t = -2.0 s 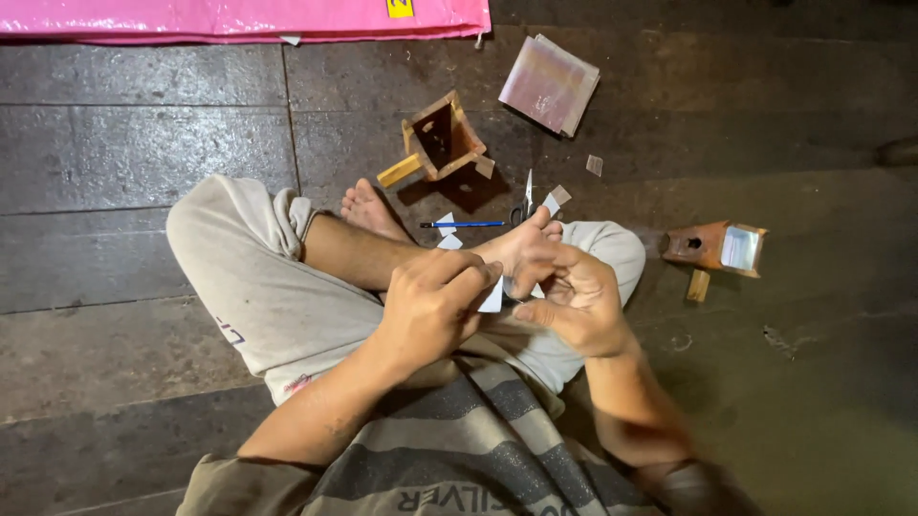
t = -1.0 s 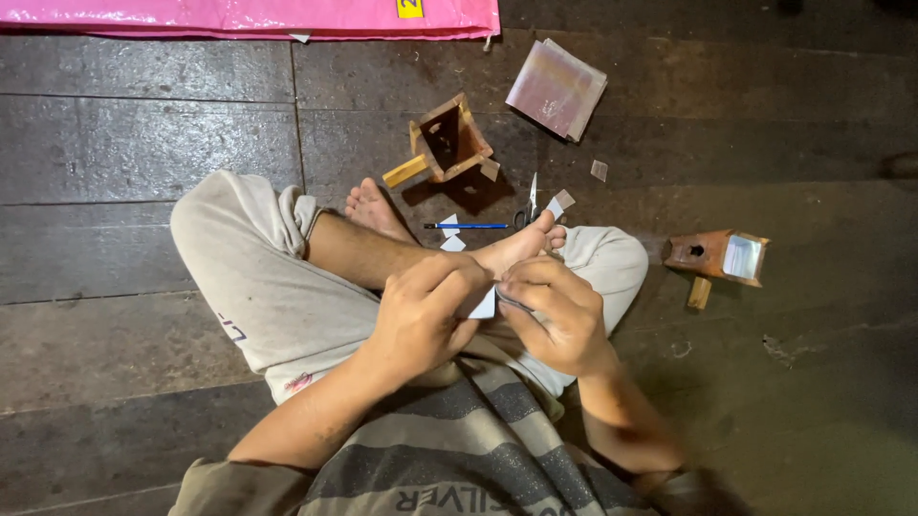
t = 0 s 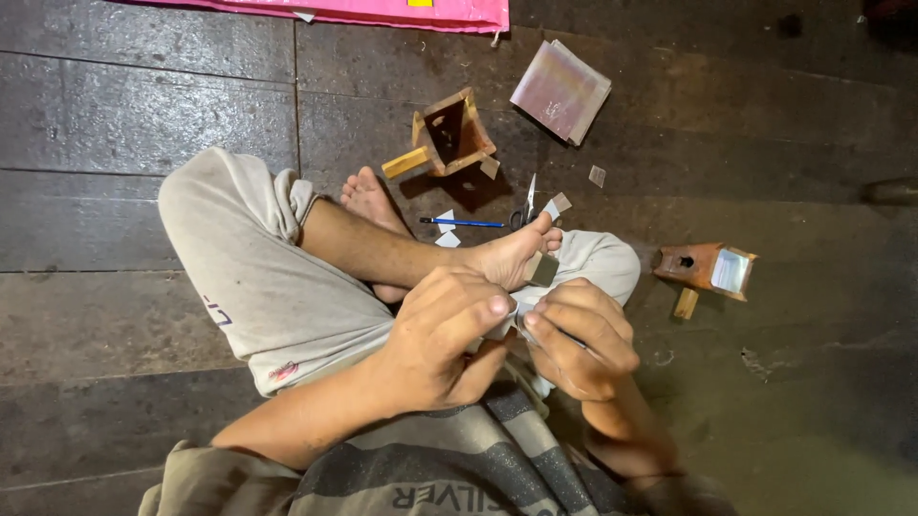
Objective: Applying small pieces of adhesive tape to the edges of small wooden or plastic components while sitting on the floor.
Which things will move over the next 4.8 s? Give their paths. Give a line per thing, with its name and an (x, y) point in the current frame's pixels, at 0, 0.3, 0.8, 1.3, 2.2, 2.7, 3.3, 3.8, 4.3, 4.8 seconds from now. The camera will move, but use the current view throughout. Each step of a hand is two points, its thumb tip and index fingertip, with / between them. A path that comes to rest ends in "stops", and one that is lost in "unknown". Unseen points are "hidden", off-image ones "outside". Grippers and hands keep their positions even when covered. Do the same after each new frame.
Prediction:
folded shiny plastic sheet with cut corners: (516, 321) (513, 326) (507, 340) (509, 352) (509, 335) (504, 320) (524, 308) (507, 293) (516, 306) (516, 305)
left hand: (512, 340)/(510, 305) (493, 335)/(509, 307) (490, 353)/(490, 314) (494, 366)/(493, 304) (510, 348)/(504, 274) (464, 307)/(468, 248) (518, 305)/(520, 309) (487, 285)/(503, 274) (501, 302)/(489, 305) (505, 294)/(495, 305)
right hand: (527, 322)/(521, 322) (518, 327)/(527, 330) (520, 339)/(524, 339) (521, 342)/(526, 345) (536, 316)/(532, 335) (540, 296)/(538, 310) (531, 305)/(533, 307) (542, 293)/(537, 302) (510, 322)/(535, 312) (522, 304)/(517, 309)

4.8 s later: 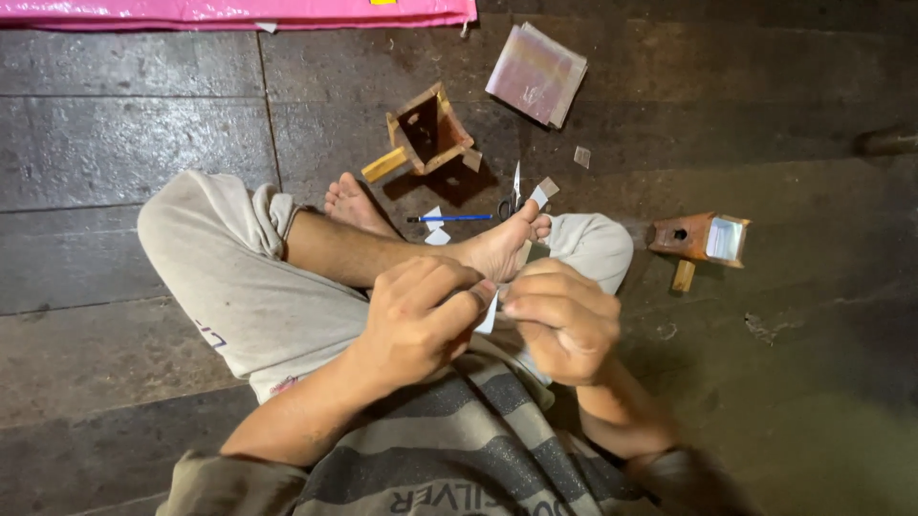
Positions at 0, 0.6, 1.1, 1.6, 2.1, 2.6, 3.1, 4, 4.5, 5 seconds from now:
folded shiny plastic sheet with cut corners: (498, 304) (509, 294) (504, 288) (496, 294) (477, 277) (502, 305) (515, 310) (494, 311) (492, 299) (483, 314)
left hand: (484, 294)/(477, 306) (493, 307)/(480, 303) (486, 296)/(471, 292) (471, 291)/(460, 300) (460, 276)/(454, 274) (495, 312)/(505, 288) (489, 324)/(514, 308) (485, 330)/(487, 307) (485, 314)/(472, 249) (472, 268)/(479, 211)
right hand: (504, 302)/(499, 307) (526, 304)/(522, 292) (516, 307)/(524, 266) (506, 311)/(514, 282) (582, 264)/(589, 231) (518, 294)/(512, 300) (534, 310)/(527, 319) (518, 293)/(506, 306) (517, 282)/(513, 299) (504, 286)/(512, 293)

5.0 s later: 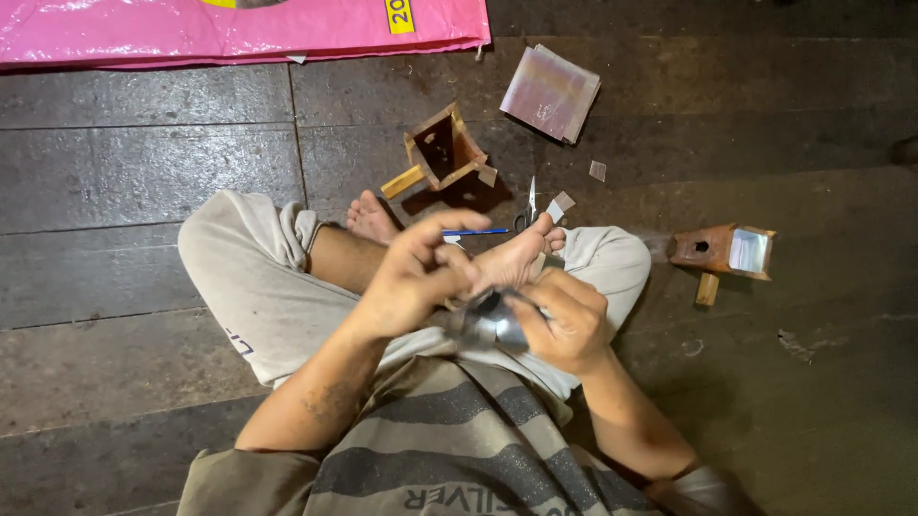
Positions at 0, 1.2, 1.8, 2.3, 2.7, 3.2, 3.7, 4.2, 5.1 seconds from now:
folded shiny plastic sheet with cut corners: (491, 320) (502, 296) (477, 259) (482, 252) (473, 251) (482, 257) (477, 241) (469, 249) (530, 197)
left hand: (477, 274)/(484, 220) (472, 313)/(494, 294) (452, 256)/(444, 225) (457, 249)/(458, 215) (443, 244)/(449, 236) (464, 232)/(465, 199) (448, 244)/(451, 234) (441, 250)/(445, 246) (430, 130)/(429, 121)
right hand: (510, 292)/(519, 300) (506, 287)/(500, 297) (507, 251)/(514, 250) (509, 244)/(513, 227) (501, 252)/(505, 235) (501, 235)/(502, 226) (507, 224)/(511, 222) (495, 246)/(507, 241) (549, 221)/(556, 224)

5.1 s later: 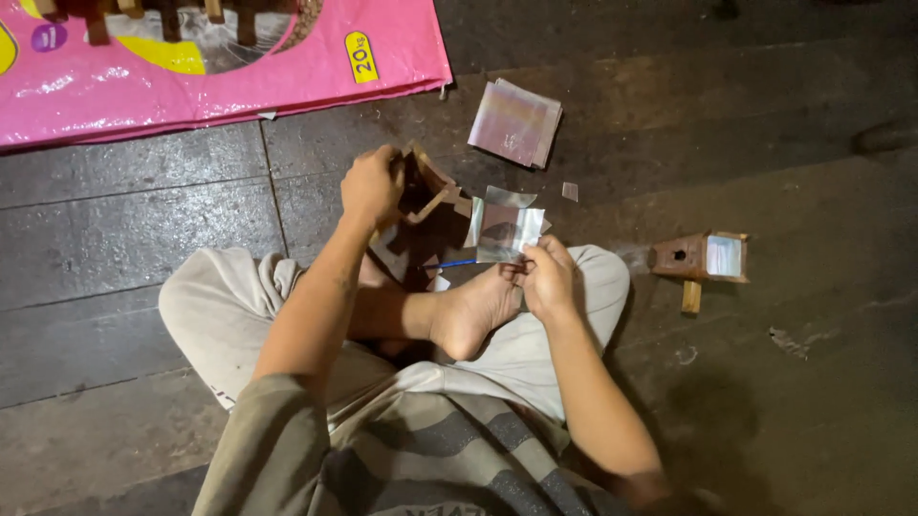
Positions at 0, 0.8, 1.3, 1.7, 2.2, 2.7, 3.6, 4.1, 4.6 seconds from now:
folded shiny plastic sheet with cut corners: (503, 225) (433, 196) (436, 199) (432, 201) (432, 199) (430, 199) (428, 210) (436, 216) (435, 217)
tapered wooden birdhouse with perch: (419, 186) (427, 202) (431, 205) (429, 206) (429, 205) (429, 205) (430, 214) stops
left hand: (399, 169)/(398, 160) (440, 217)/(414, 147) (433, 229)/(427, 170) (427, 228)/(427, 174) (425, 238)/(425, 178) (426, 236)/(420, 178) (412, 236)/(416, 173) (422, 180)/(423, 170) (425, 182)/(432, 187)
right hand: (524, 246)/(531, 249) (457, 217)/(461, 225) (458, 200)/(454, 190) (447, 205)/(450, 190) (442, 204)/(447, 188) (441, 204)/(446, 187) (432, 233)/(458, 202) (458, 205)/(461, 195) (453, 208)/(451, 188)

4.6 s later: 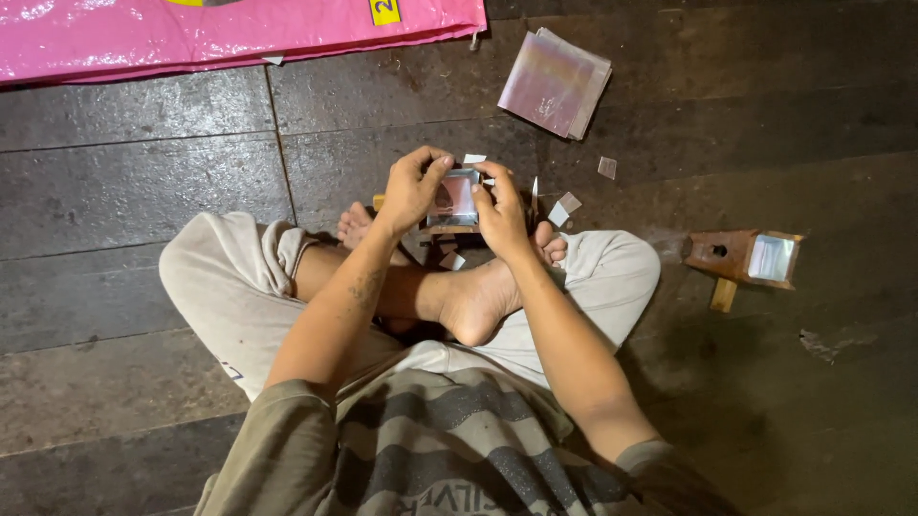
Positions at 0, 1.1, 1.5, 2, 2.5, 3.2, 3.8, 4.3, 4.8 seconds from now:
left hand: (446, 156)/(454, 161) (431, 162)/(439, 151) (432, 178)/(439, 153) (434, 177)/(440, 154) (447, 192)/(437, 180) (439, 189)/(434, 192) (460, 227)/(446, 171) (464, 231)/(445, 170) (456, 217)/(424, 158)
right hand: (476, 187)/(475, 164) (466, 165)/(461, 159) (460, 165)/(460, 159) (462, 164)/(458, 160) (459, 188)/(460, 171) (459, 191)/(456, 175) (463, 190)/(458, 166) (467, 211)/(463, 183) (465, 203)/(461, 182)

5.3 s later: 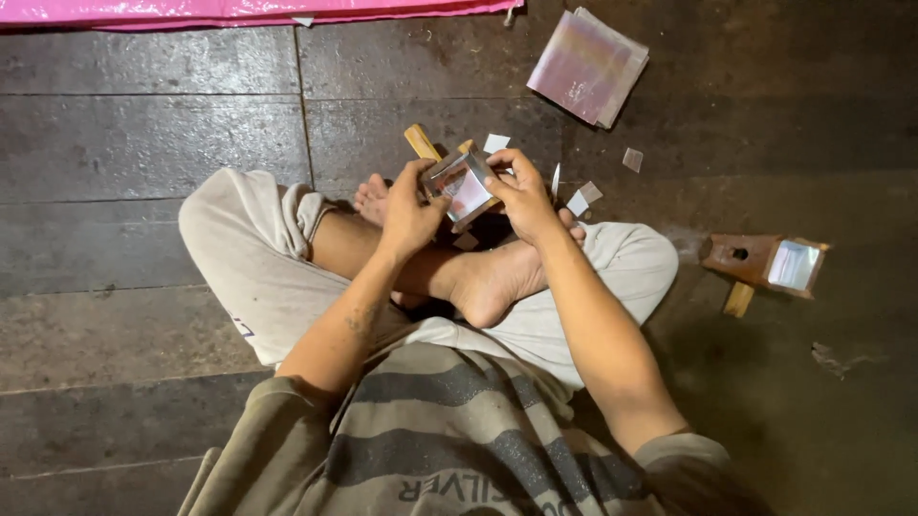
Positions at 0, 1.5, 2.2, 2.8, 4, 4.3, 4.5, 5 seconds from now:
folded shiny plastic sheet with cut corners: (460, 188) (477, 201) (481, 189) (473, 196) (852, 160) (805, 191) (822, 188) (836, 185)
tapered wooden birdhouse with perch: (458, 188) (470, 201) (476, 196) (472, 203) (826, 155) (777, 196) (795, 192) (808, 186)
square pinkish iridescent plastic sheet: (587, 67) (587, 67) (587, 67) (587, 67) (587, 67) (590, 70) (585, 77) (562, 83)
left hand: (450, 198)/(437, 161) (459, 179)/(448, 177) (461, 181)/(452, 166) (456, 183)/(448, 167) (512, 181)/(507, 147) (582, 81)/(557, 36) (565, 96)/(545, 54) (540, 103)/(519, 95)
right hand: (486, 179)/(488, 161) (478, 171)/(489, 162) (497, 184)/(507, 165) (490, 189)/(504, 170) (862, 170)/(893, 139) (812, 194)/(832, 158) (827, 182)/(886, 142) (616, 146)/(640, 122)

